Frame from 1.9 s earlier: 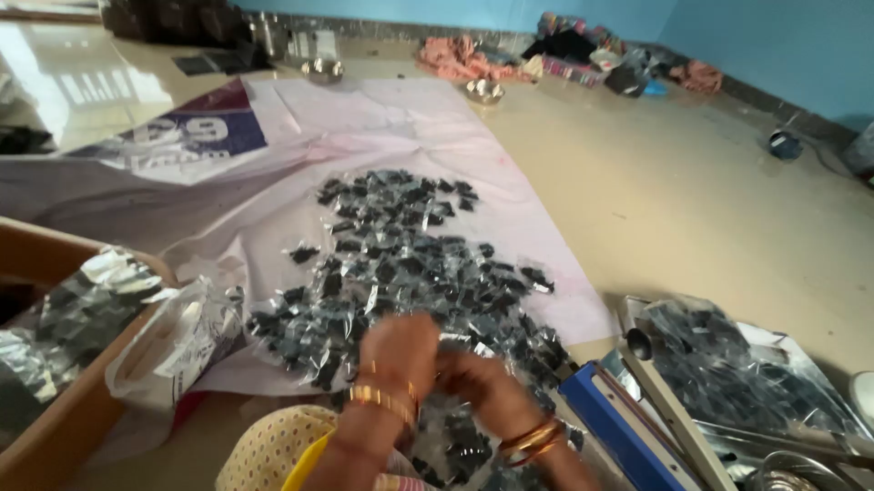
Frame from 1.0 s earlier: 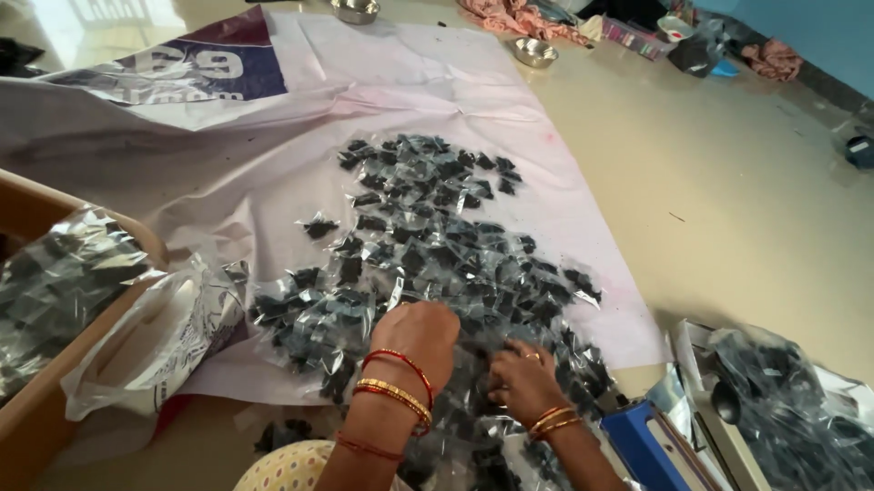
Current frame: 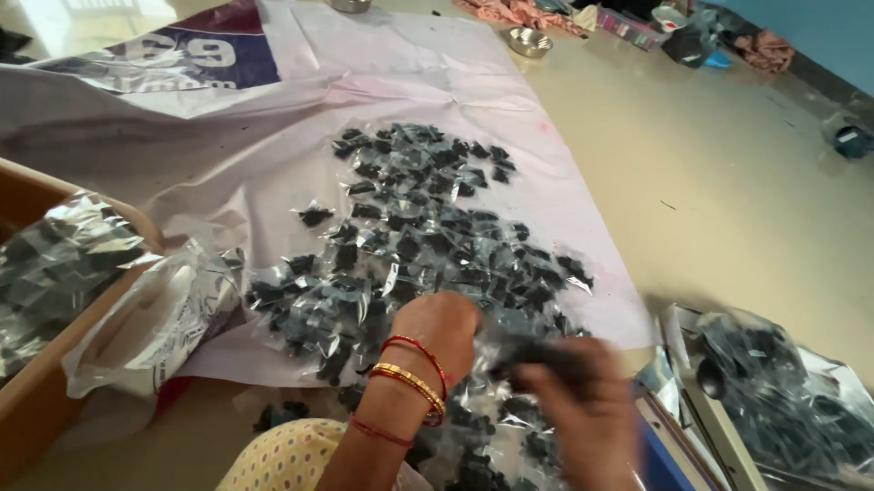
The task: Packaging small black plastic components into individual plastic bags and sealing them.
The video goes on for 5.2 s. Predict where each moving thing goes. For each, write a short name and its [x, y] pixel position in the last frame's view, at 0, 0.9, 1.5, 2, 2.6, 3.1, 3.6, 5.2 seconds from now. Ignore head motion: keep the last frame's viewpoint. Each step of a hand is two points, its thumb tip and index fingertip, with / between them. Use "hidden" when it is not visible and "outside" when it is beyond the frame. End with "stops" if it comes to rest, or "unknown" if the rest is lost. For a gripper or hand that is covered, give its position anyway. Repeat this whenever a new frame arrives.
clear plastic bag for packets: [475, 375] [467, 362] [470, 374] [464, 398] [446, 369] [446, 367] [448, 361] [453, 356]
handful of small black packets: hidden [530, 453] [557, 413] hidden hidden hidden hidden hidden
left hand: [456, 334]/[461, 335] [444, 318]/[451, 316] [451, 332]/[453, 334] [464, 348]/[492, 339] [422, 310]/[447, 304] [420, 306]/[441, 301] [419, 308]/[442, 298] [430, 307]/[453, 299]
right hand: [525, 372]/[545, 350] [517, 469]/[528, 445] [563, 410]/[569, 393] [469, 382]/[477, 367] [480, 444]/[511, 398] [529, 382]/[541, 382] [451, 431]/[485, 396] unknown

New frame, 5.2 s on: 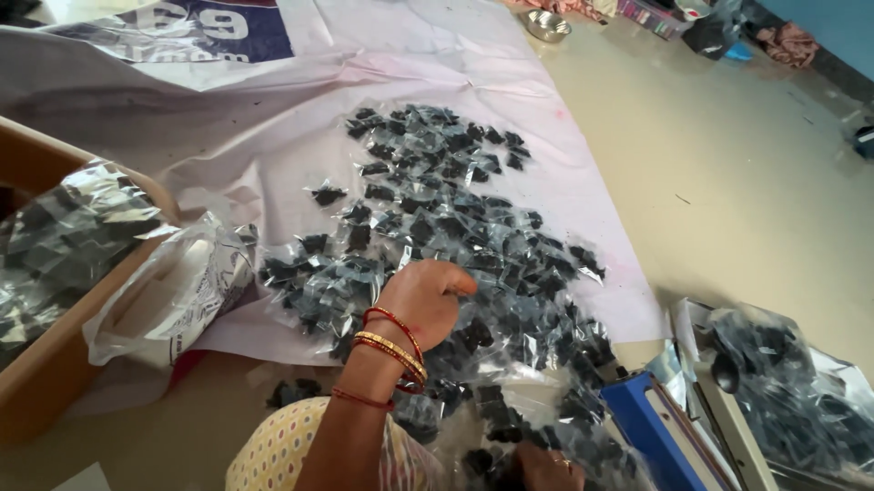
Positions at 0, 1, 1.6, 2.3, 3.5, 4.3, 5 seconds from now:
clear plastic bag for packets: [467, 344] [467, 347] [471, 351] [464, 351] [463, 361] [457, 367] [539, 390]
handful of small black packets: hidden [493, 402] [529, 406] [584, 357] [589, 383] hidden hidden
left hand: [446, 294]/[469, 287] [448, 301]/[475, 292] [453, 301]/[480, 292] [453, 301]/[480, 294] [454, 305]/[478, 299] [462, 314]/[487, 308] [505, 320]/[527, 330]

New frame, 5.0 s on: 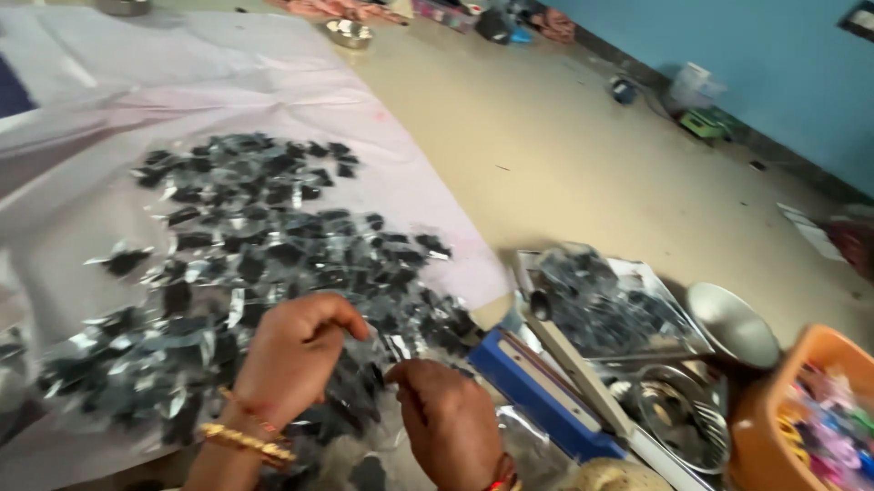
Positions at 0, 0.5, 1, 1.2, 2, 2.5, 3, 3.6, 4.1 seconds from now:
clear plastic bag for packets: [358, 389] [756, 425] [675, 412] stops
clear plastic bag for packets: [526, 443] [526, 443] [526, 443] [526, 443] [470, 390] [468, 382] [469, 366] [488, 381] [490, 364]
left hand: [342, 327]/[367, 329] [338, 310]/[346, 305] [344, 320]/[350, 320] [351, 331]/[355, 336] [411, 363]/[409, 364] [399, 346]/[388, 356] [384, 349]/[384, 354] [387, 365]/[358, 385] [374, 337]/[370, 316]
right hand: [406, 394]/[398, 377] [812, 381]/[801, 378] [561, 433]/[553, 406] [480, 452]/[478, 395] [497, 367]/[495, 361] [487, 360]/[481, 369] [490, 363]/[487, 372] [498, 353]/[505, 359] [499, 353]/[508, 358]

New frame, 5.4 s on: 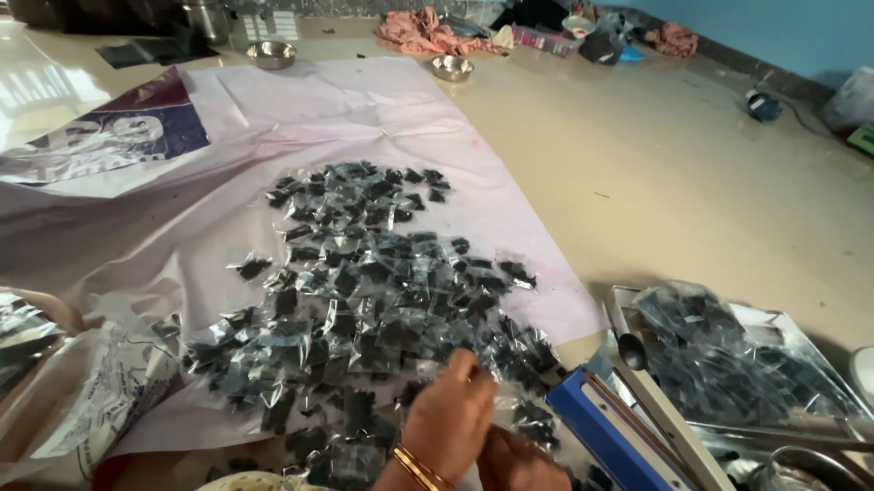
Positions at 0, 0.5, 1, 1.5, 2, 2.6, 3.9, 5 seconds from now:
clear plastic bag for packets: [494, 389] [468, 354] [473, 356] [456, 437] [407, 410] [429, 425] [412, 441] [397, 417]
handful of small black packets: hidden hidden hidden hidden [540, 477] [563, 398] hidden hidden
left hand: [485, 400]/[486, 393] [500, 414]/[499, 388] [511, 432]/[517, 406] [438, 385]/[452, 372] [391, 357]/[407, 351] [414, 378]/[434, 370] [404, 390]/[432, 390] [383, 364]/[406, 359]
right hand: [494, 448]/[489, 416] [480, 388]/[467, 375] [468, 368]/[467, 330] [475, 405]/[456, 390] outside/[554, 443] [566, 393]/[555, 380] [438, 445]/[447, 407] [482, 442]/[519, 416]

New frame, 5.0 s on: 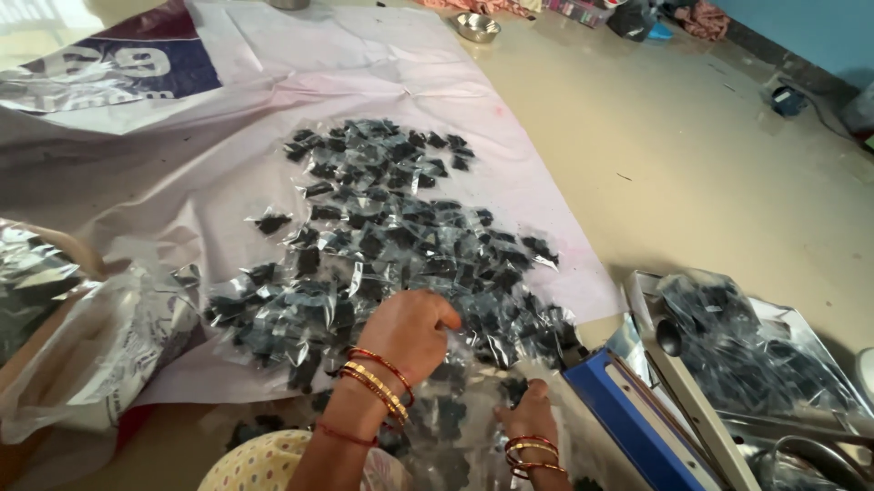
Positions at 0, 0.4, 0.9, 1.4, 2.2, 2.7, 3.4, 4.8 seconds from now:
clear plastic bag for packets: [444, 382] [448, 384] [446, 381] [452, 385] [424, 347] [423, 354] [426, 350] [433, 369]
handful of small black packets: [513, 391] [580, 375] [529, 455] [593, 390] [524, 392] [489, 393] [472, 434] [453, 346]
left hand: [431, 329]/[452, 326] [435, 330]/[454, 328] [437, 329]/[456, 326] [445, 337]/[467, 333] [405, 296]/[422, 285] [400, 298]/[415, 292] [408, 297]/[422, 293] [424, 317]/[435, 310]
right hand: [497, 408]/[534, 386] [567, 381]/[585, 367] [533, 482]/[542, 431] [591, 385]/[599, 366] outside [483, 391]/[487, 391] [477, 444]/[473, 424] [445, 355]/[450, 319]

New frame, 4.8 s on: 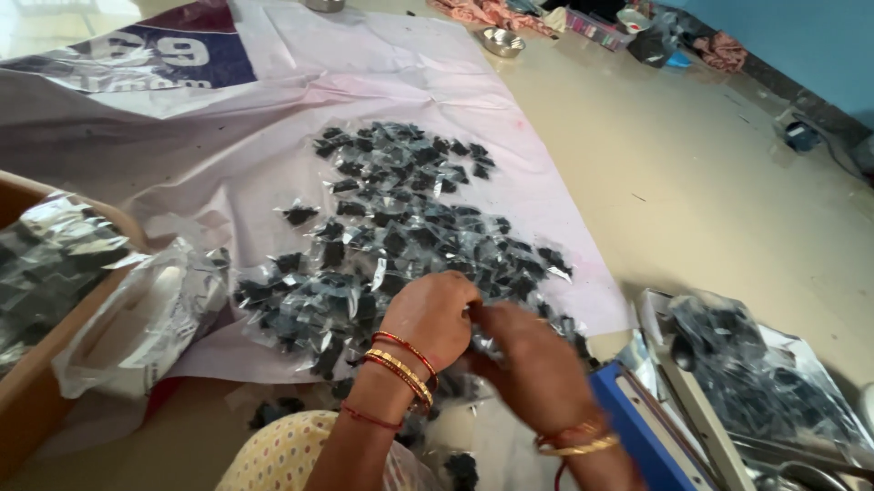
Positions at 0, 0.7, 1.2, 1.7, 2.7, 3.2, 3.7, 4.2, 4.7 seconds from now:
clear plastic bag for packets: [464, 361] [448, 324] [447, 322] [460, 339] [420, 294] [418, 292] [422, 291] stops
handful of small black packets: hidden [469, 371] [495, 368] [559, 328] hidden hidden hidden hidden hidden
handful of small black packets: hidden hidden hidden hidden hidden hidden hidden [482, 321] [508, 342]
left hand: [457, 313]/[468, 307] [425, 279]/[436, 270] [425, 282]/[436, 274] [445, 300]/[457, 295] [390, 257]/[400, 228] [385, 256]/[396, 233] [389, 258]/[401, 236] [390, 262]/[402, 243] [392, 261]/[406, 241]
right hand: [478, 348]/[484, 316] [457, 385]/[491, 344] [482, 386]/[498, 358] [574, 330]/[562, 317] [459, 398]/[448, 373] [490, 356]/[484, 334] [497, 380]/[492, 368] [494, 334]/[488, 308] [519, 358]/[518, 334]

